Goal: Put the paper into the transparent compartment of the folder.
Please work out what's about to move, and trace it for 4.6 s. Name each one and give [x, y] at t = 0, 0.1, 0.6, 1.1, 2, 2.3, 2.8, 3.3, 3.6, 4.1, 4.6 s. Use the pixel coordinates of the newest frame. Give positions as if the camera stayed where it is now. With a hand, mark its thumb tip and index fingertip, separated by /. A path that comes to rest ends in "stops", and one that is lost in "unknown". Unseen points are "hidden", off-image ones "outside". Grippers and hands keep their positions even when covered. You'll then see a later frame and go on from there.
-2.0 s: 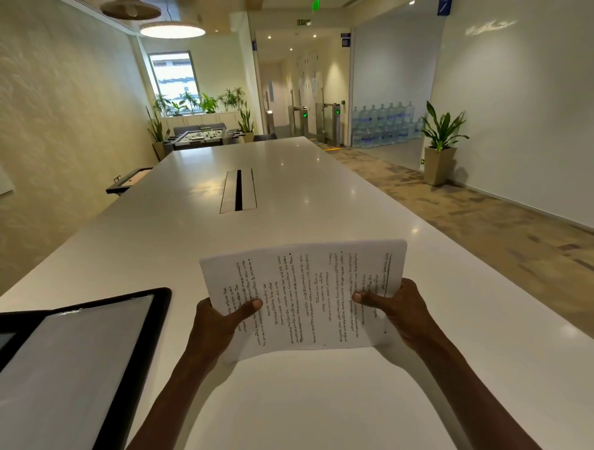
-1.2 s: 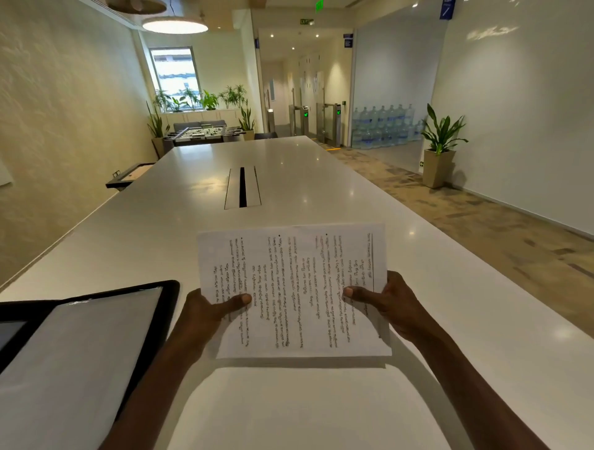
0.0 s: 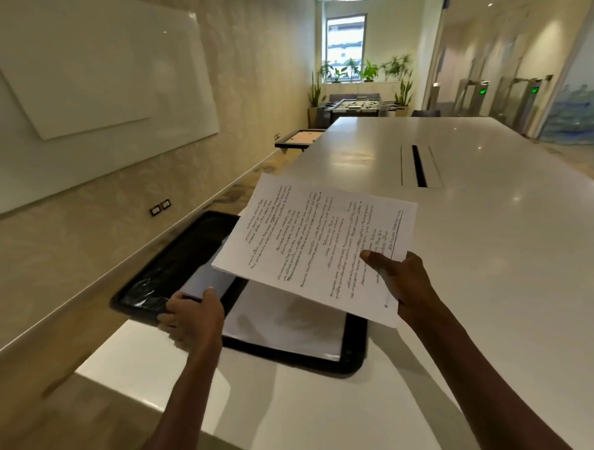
stack of handwritten white papers: [320, 246] [306, 247] [292, 248] [342, 231] [435, 228] [439, 236] [450, 240] [444, 243] [443, 240] [479, 240] [544, 255]
black zip folder with blue stripe: [237, 292] [233, 296] [232, 299] [248, 266] [355, 235] [377, 238] [391, 258] [387, 276] [391, 296] [384, 264] [384, 264]
left hand: [210, 293]/[183, 296] [202, 301]/[170, 309] [171, 309]/[177, 312] [183, 268]/[188, 271] [290, 184]/[298, 191] [313, 179]/[316, 191] [332, 198]/[338, 206] [328, 217]/[332, 213] [339, 235]/[341, 227] [449, 307]/[443, 301] [478, 320]/[466, 312]
right hand: [363, 255]/[368, 242] [349, 257]/[353, 243] [337, 258]/[343, 241] [386, 245]/[391, 231] [484, 247]/[492, 234] [489, 254]/[498, 239] [501, 260]/[510, 246] [491, 260]/[498, 248] [493, 259]/[500, 245] [532, 263]/[542, 248] [593, 280]/outside

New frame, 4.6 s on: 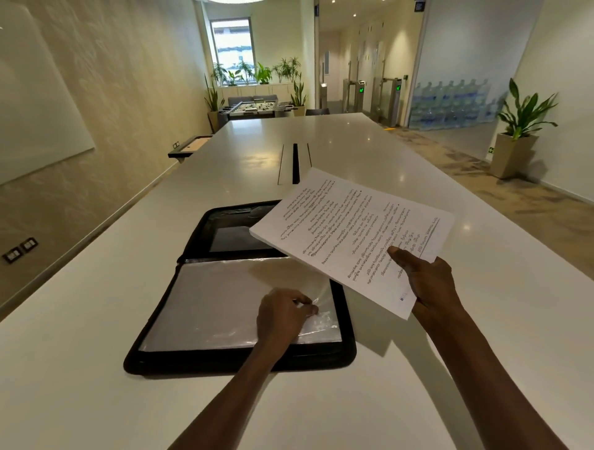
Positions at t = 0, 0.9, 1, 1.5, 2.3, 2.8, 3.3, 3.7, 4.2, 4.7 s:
stack of handwritten white papers: [355, 238] [427, 251] [426, 258] [419, 277] [445, 261] [423, 278] [401, 294] [398, 294] [393, 289] [387, 284]
left hand: [321, 307]/[313, 302] [304, 283]/[302, 281] [304, 283]/[302, 280] [308, 283]/[307, 279] [310, 282]/[309, 279] [307, 275]/[305, 272] [331, 279]/[318, 282] [322, 275]/[319, 276] [314, 242]/[314, 247] [323, 229]/[325, 234]
right hand: [387, 252]/[398, 238] [451, 260]/[465, 249] [454, 265]/[469, 252] [449, 283]/[462, 268] [480, 278]/[491, 264] [461, 290]/[475, 280] [442, 292]/[447, 278] [438, 294]/[444, 280] [437, 294]/[441, 276] [433, 297]/[429, 284]

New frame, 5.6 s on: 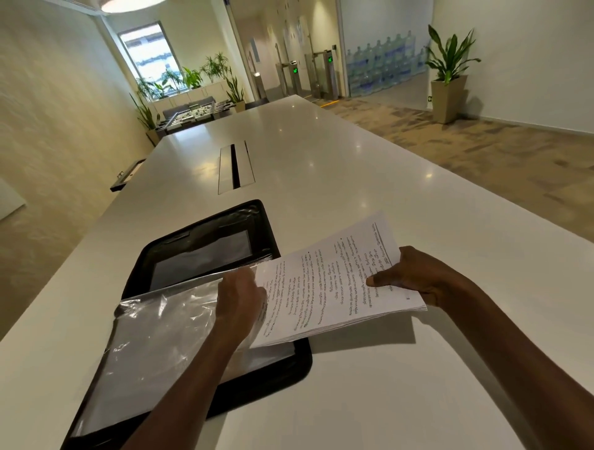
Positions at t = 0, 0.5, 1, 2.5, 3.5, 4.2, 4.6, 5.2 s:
stack of handwritten white papers: [325, 286] [326, 292] [328, 299] [281, 307] [221, 327] [196, 336] [182, 342] [179, 342]
left hand: [261, 287]/[259, 286] [257, 327]/[253, 332] [268, 337]/[265, 344] [278, 327]/[277, 337] [278, 327]/[276, 334] [277, 317]/[276, 326] [277, 316]/[279, 326] [276, 317]/[279, 333]
right hand: [369, 286]/[361, 266] [367, 287]/[362, 273] [391, 276]/[391, 280] [352, 278]/[351, 270] [302, 299]/[302, 298] [280, 307]/[273, 299] [271, 316]/[263, 319] [270, 316]/[267, 331]

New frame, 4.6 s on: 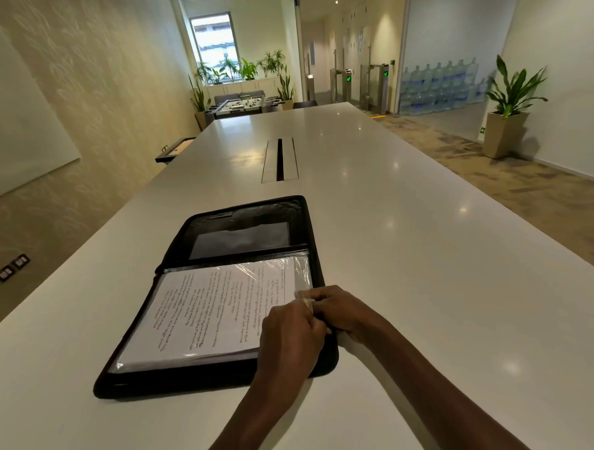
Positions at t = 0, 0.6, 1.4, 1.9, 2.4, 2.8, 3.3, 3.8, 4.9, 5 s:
stack of handwritten white papers: [213, 312] [212, 311] [216, 313] [216, 313] [216, 313] [218, 314] [230, 318] [227, 316] [181, 321] [180, 323]
black zip folder with blue stripe: [231, 272] [231, 272] [231, 272] [231, 272] [231, 272] [235, 272] [243, 277] [241, 273] [216, 281] [216, 288]
left hand: [314, 307]/[313, 318] [313, 308]/[314, 324] [236, 321]/[219, 315] [218, 311]/[192, 276] [202, 324]/[183, 294] [167, 263]/[165, 265] [159, 228]/[163, 246] [156, 220]/[164, 235] [48, 207]/[87, 211] [49, 222]/[76, 232]
right hand: [303, 307]/[295, 308] [303, 307]/[297, 320] [317, 338]/[322, 350] [257, 297]/[275, 268] [264, 316]/[291, 283] [278, 263]/[292, 267] [300, 220]/[297, 244] [296, 199]/[290, 221] [306, 186]/[299, 212] [313, 204]/[313, 229]

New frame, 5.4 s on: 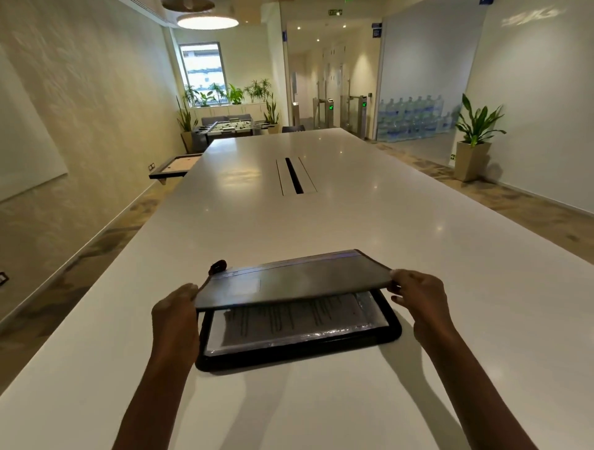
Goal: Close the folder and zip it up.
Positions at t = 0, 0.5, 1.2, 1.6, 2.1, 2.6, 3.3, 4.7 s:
black zip folder with blue stripe: [295, 302] [297, 308] [296, 306] [301, 299] [305, 287] [296, 261] [301, 293] [294, 291]
left hand: [197, 293]/[195, 291] [222, 336]/[206, 323] [210, 331]/[209, 339] [214, 325]/[219, 333] [208, 279]/[192, 273] [235, 247]/[246, 260] [247, 285]/[247, 287] [221, 372]/[231, 364]
right hand: [393, 273]/[389, 276] [380, 326]/[389, 309] [382, 322]/[406, 306] [326, 319]/[333, 320] [324, 298]/[330, 292] [347, 232]/[341, 234] [338, 262]/[345, 269] [228, 375]/[243, 367]

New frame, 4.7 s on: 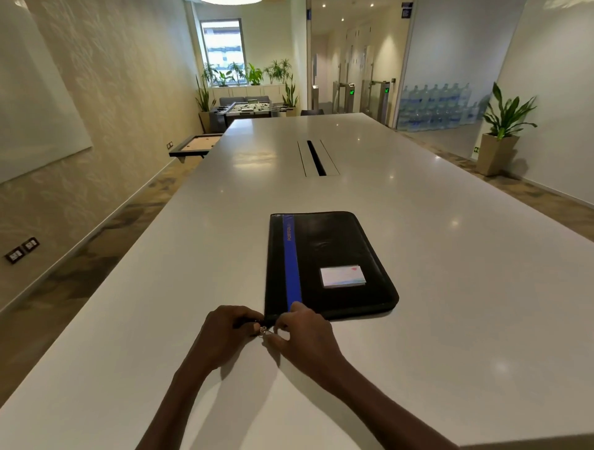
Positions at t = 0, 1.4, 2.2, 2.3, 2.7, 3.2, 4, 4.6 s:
left hand: [255, 329]/[266, 324] [293, 332]/[283, 295] [295, 324]/[292, 302] [295, 323]/[292, 301] [365, 314]/[360, 288] [362, 310]/[361, 296] [386, 297]/[363, 290] [397, 285]/[350, 256]
right hand: [263, 333]/[275, 328] [297, 320]/[306, 330] [372, 345]/[380, 339] [379, 340]/[390, 340] [376, 313]/[380, 325] [404, 309]/[416, 329] [393, 277]/[390, 279] [391, 269]/[387, 270]

